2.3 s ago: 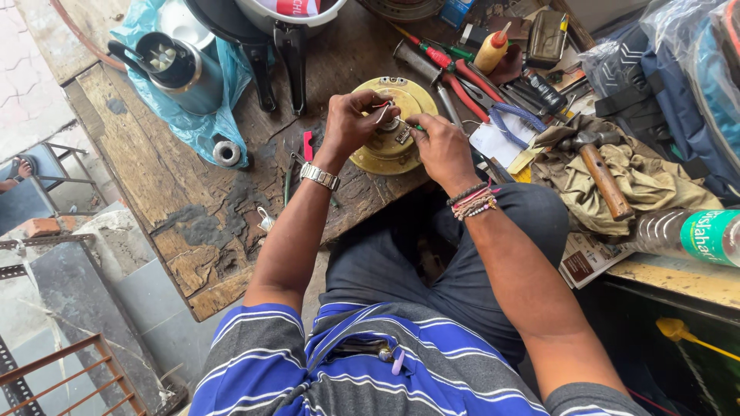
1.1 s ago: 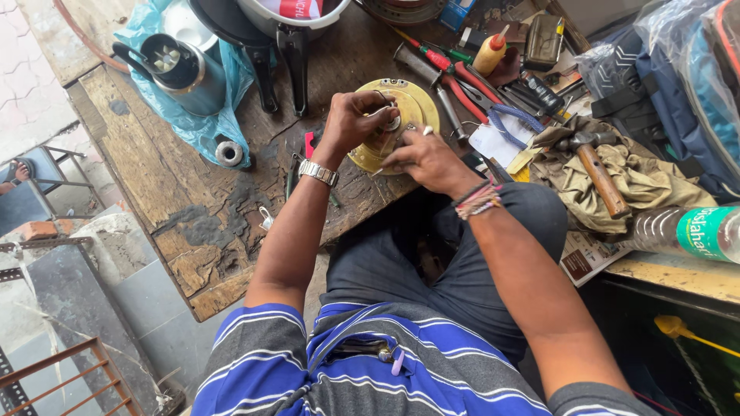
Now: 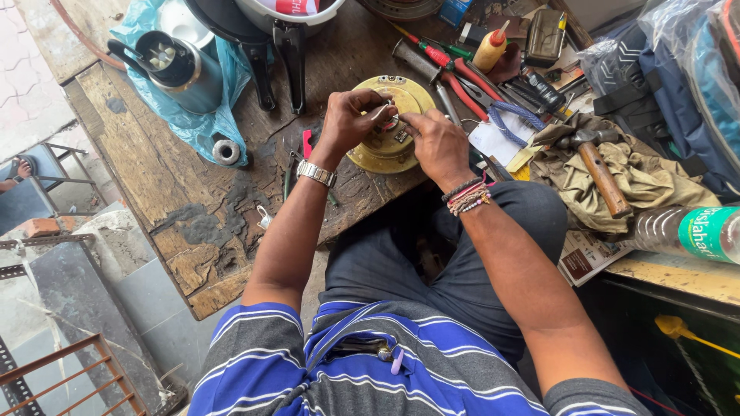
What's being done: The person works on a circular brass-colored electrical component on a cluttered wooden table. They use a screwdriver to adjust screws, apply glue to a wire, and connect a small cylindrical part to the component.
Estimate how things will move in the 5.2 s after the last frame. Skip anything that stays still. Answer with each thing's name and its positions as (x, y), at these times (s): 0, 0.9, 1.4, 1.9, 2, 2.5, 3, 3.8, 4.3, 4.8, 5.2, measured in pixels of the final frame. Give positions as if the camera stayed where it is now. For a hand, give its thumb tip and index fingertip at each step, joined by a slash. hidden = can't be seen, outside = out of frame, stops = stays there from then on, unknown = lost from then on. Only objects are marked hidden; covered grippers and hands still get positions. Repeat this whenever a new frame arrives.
right hand: (410, 131)/(404, 117) (408, 134)/(406, 123) (408, 130)/(409, 118) (407, 131)/(408, 122) (408, 132)/(409, 124) (405, 129)/(405, 128) (403, 127)/(404, 118) (421, 116)/(406, 111) (404, 147)/(392, 147) (410, 129)/(408, 124) (410, 128)/(407, 125)

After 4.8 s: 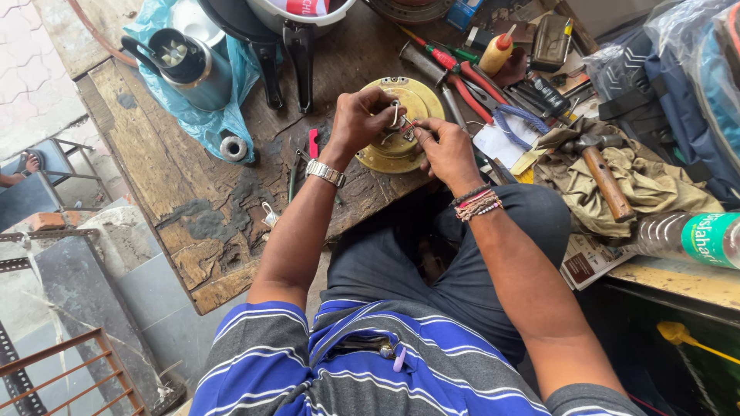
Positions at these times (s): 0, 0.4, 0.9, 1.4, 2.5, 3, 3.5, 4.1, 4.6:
green-handled screwdriver: (417, 129) (416, 130) (415, 131) (411, 132) (412, 115) (396, 195) (433, 153) (413, 197) (409, 186)
left hand: (399, 109)/(393, 105) (400, 109)/(392, 106) (402, 109)/(392, 106) (401, 110)/(393, 107) (399, 116)/(401, 103) (396, 119)/(401, 105) (360, 213)/(356, 206) (302, 219)/(279, 198) (276, 218)/(269, 201)
right hand: (415, 130)/(413, 125) (415, 129)/(412, 127) (414, 131)/(410, 131) (412, 129)/(408, 132) (428, 117)/(413, 115) (395, 202)/(385, 198) (427, 156)/(448, 108) (407, 207)/(404, 199) (401, 193)/(396, 184)

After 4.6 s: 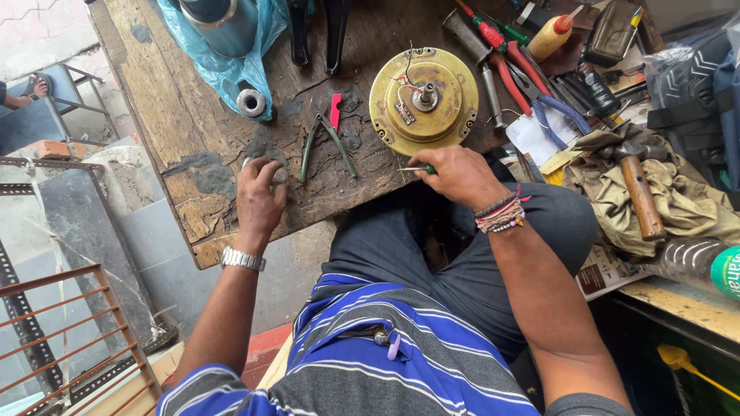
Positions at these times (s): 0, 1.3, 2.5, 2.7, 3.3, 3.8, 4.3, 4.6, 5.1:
green-handled screwdriver: (427, 169) (474, 126) (518, 118) (514, 120) (483, 122) (477, 123) (464, 130) (457, 123) (485, 117)
small silver cylindrical capacitor with bracket and white wires: (275, 174) (438, 107) (478, 88) (474, 88) (456, 94) (450, 92) (443, 110) (438, 109) (467, 100)
left hand: (284, 181)/(280, 162) (412, 127)/(415, 106) (277, 190)/(275, 184) (290, 200)/(284, 192) (421, 125)/(420, 114) (428, 108)/(426, 98) (425, 124)/(418, 105) (419, 124)/(414, 101) (431, 114)/(419, 95)
right hand: (418, 175)/(413, 164) (438, 131)/(441, 100) (477, 108)/(495, 75) (472, 111)/(491, 77) (448, 117)/(459, 86) (442, 117)/(452, 85) (439, 134)/(445, 108) (437, 133)/(449, 110) (460, 122)/(472, 99)

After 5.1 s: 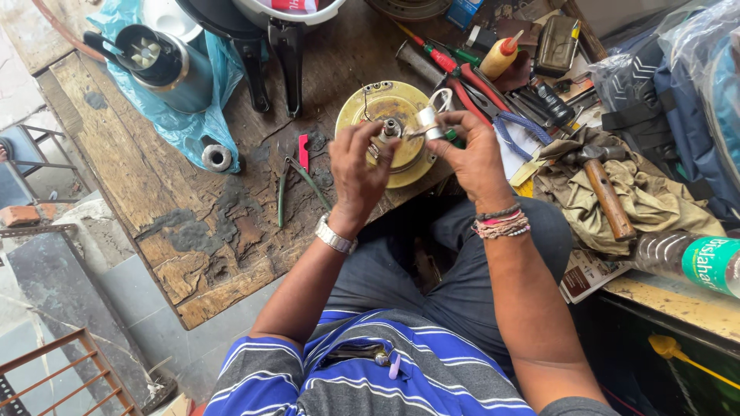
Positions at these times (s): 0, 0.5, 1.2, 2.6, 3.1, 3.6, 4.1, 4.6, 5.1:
green-handled screwdriver: (451, 135) (435, 138) (421, 127) (418, 142) (417, 140) (421, 140) (420, 144) (416, 142) (425, 145)
small silver cylindrical capacitor with bracket and white wires: (430, 124) (416, 130) (401, 119) (398, 112) stops
left hand: (399, 140)/(384, 124) (395, 125)/(392, 113) (398, 143)/(381, 124) (396, 134)/(381, 131) stops
right hand: (428, 143)/(436, 120) (418, 147)/(423, 123) (406, 136)/(410, 113) (420, 139)/(419, 138) (417, 134)/(425, 134) (415, 133)/(423, 133) (410, 137)/(420, 131) (415, 135)/(420, 140) (411, 138)/(425, 131)

